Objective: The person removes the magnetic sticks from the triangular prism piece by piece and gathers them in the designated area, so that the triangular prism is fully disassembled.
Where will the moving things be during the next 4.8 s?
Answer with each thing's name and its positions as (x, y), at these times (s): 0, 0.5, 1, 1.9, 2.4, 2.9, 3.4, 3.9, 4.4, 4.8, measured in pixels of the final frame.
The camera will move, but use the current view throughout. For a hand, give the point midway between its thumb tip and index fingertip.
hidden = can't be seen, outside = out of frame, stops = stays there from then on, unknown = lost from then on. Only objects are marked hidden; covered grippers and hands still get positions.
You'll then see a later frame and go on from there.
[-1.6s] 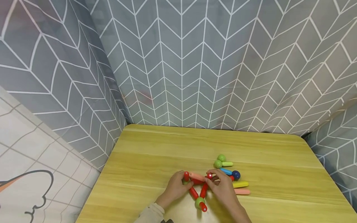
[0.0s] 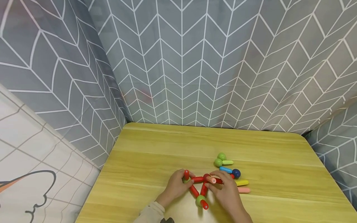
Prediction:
long pink magnetic stick: (211, 180) (213, 185) (216, 187) (218, 188) (219, 188) (220, 196) (238, 199) (242, 197) (240, 194) (240, 194)
right hand: (206, 181) (206, 185) (210, 185) (211, 185) (211, 186) (213, 194) (232, 194) (241, 194) (241, 191) (240, 189)

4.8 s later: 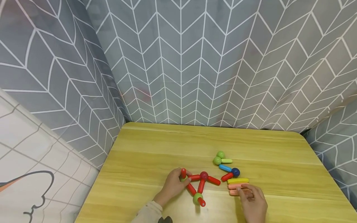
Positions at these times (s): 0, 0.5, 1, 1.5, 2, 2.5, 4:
right hand: (239, 188) (216, 184) (207, 179) (206, 183) (205, 183) (206, 178) (205, 177)

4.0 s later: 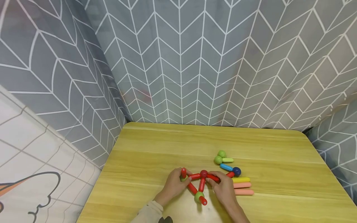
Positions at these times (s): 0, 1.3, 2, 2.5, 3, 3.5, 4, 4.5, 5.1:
short red magnetic stick: (214, 178) (219, 180) (241, 193) (241, 199) (239, 197) stops
short red magnetic stick: (203, 200) (205, 198) (206, 197) (206, 197) (206, 198) (207, 198) (209, 197) (211, 192) (214, 186)
left hand: (190, 178) (191, 176) (191, 175) (192, 175) (195, 181) (195, 183) (193, 188) (193, 185) (193, 184)
right hand: (205, 177) (213, 179) (238, 192) (239, 198) (239, 198) (241, 197) (242, 196) (243, 196) (237, 186)

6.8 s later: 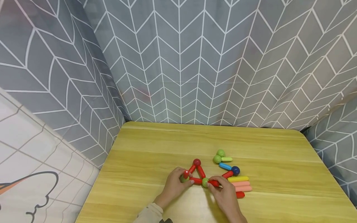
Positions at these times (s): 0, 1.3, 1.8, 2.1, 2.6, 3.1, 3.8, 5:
short red magnetic stick: (214, 183) (216, 188) (217, 189) (217, 189) (221, 191) (231, 197) (240, 204) (240, 201)
short red magnetic stick: (186, 174) (186, 174) (186, 174) (186, 174) (186, 174) (186, 174) (186, 173) (196, 177)
right hand: (206, 184) (208, 187) (207, 186) (207, 186) (211, 187) (225, 194) (239, 202) (242, 198)

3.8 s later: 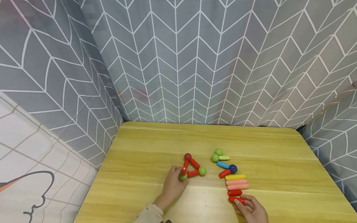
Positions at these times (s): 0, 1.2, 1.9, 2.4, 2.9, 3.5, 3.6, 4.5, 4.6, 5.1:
short red magnetic stick: (184, 172) (193, 175) (194, 175) (194, 176) (195, 177) (195, 177) (196, 177) (201, 178) (202, 179) (205, 183)
red magnetic stick triangle with balls: (191, 168) (189, 169) (187, 170) (186, 173) stops
left hand: (187, 177) (187, 175) (190, 179) (190, 179) (192, 181) (194, 183) stops
right hand: (236, 200) (239, 196) (242, 195) (232, 189) (211, 183) (193, 178) (192, 178) (196, 180) (196, 181) (198, 183)

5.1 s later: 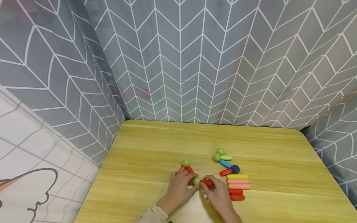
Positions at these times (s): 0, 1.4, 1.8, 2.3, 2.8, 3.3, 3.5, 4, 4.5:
short red magnetic stick: (207, 183) (208, 186) (207, 186) (208, 186) (221, 188) (232, 198) (233, 197) (240, 203) (240, 205)
right hand: (200, 183) (199, 184) (199, 184) (199, 185) (215, 185) (226, 196) (229, 196) (237, 201) (239, 201)

